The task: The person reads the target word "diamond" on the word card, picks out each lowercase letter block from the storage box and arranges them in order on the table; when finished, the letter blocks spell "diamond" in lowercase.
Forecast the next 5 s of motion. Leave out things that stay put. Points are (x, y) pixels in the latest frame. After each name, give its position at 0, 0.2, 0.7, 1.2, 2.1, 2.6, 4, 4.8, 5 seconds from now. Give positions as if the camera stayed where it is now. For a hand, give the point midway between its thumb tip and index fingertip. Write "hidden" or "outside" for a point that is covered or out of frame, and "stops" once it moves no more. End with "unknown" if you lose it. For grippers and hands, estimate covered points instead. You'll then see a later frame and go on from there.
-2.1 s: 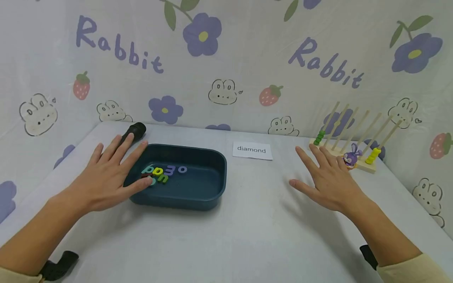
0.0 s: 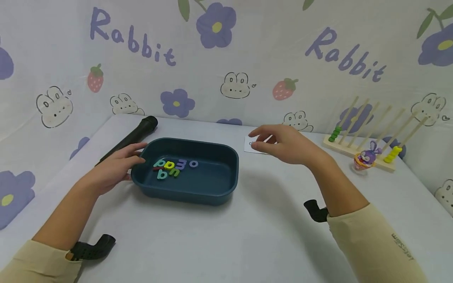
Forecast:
teal letter d block: (162, 175) (162, 175) (162, 175) (162, 175) (162, 175) (162, 175) (164, 178) (168, 169) (169, 166)
right hand: (253, 143) (243, 139) (218, 130) (193, 130) (174, 144) (172, 156) (174, 176) (177, 169) (177, 165)

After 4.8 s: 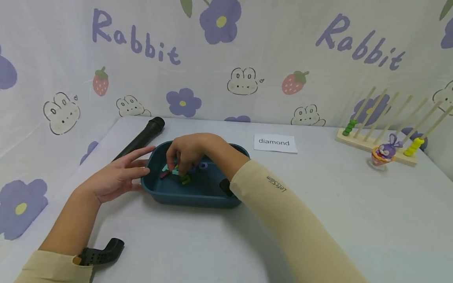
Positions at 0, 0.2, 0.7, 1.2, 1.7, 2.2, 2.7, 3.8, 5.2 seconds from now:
teal letter d block: (176, 171) (178, 168) (177, 157) (188, 148) (201, 144) (216, 143) (230, 138) (260, 144) (264, 162)
right hand: (185, 171) (186, 167) (187, 158) (196, 149) (207, 145) (219, 141) (232, 137) (262, 142) (265, 160)

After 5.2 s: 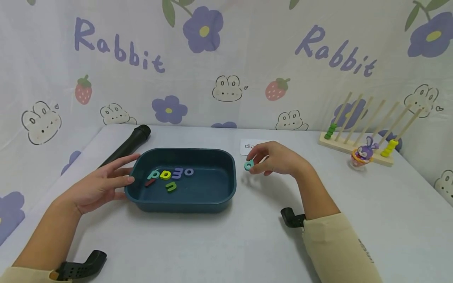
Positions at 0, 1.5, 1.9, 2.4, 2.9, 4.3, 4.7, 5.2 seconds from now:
teal letter d block: (249, 165) (248, 178) stops
right hand: (251, 164) (251, 175) (251, 171) (246, 156) (227, 145) (175, 147) (171, 148) (166, 153)

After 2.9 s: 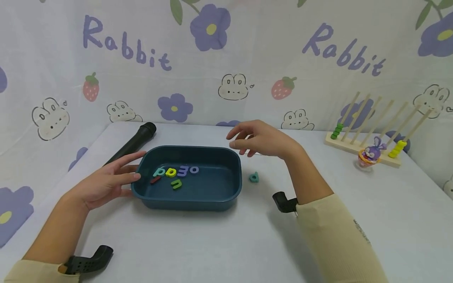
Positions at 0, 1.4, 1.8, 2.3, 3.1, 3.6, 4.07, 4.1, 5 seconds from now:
dark red letter i block: (155, 180) (155, 180) (155, 180) (155, 180) (155, 180) (155, 180) (157, 180) (157, 180) (154, 160)
right hand: (233, 143) (181, 145) (177, 146) (172, 151) (164, 169) (167, 178) (172, 181) (172, 181) (167, 160)

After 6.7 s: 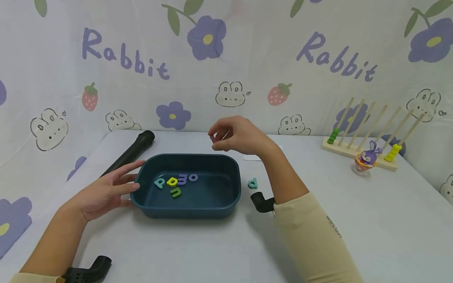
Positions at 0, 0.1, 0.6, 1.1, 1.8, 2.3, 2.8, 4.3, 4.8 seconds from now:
dark red letter i block: (212, 138) (216, 138) (237, 144) (250, 153) (261, 164) (261, 176) (260, 182) stops
right hand: (217, 142) (220, 142) (239, 146) (251, 155) (261, 165) (261, 176) (260, 180) (259, 175) (245, 158)

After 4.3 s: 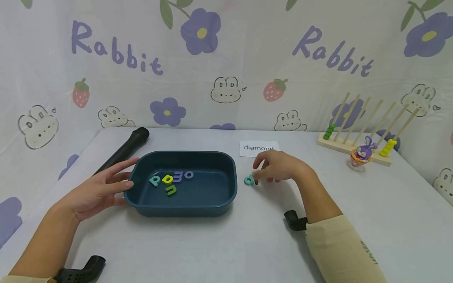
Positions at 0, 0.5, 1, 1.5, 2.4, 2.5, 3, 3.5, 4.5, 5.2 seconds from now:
yellow letter a block: (167, 179) (167, 179) (167, 179) (167, 179) (167, 179) (167, 179) (167, 179) (167, 181) (176, 184) (166, 172)
right hand: (255, 171) (241, 155) (229, 145) (202, 143) (176, 162) (176, 165) (175, 172) (176, 178) (184, 181) (174, 171)

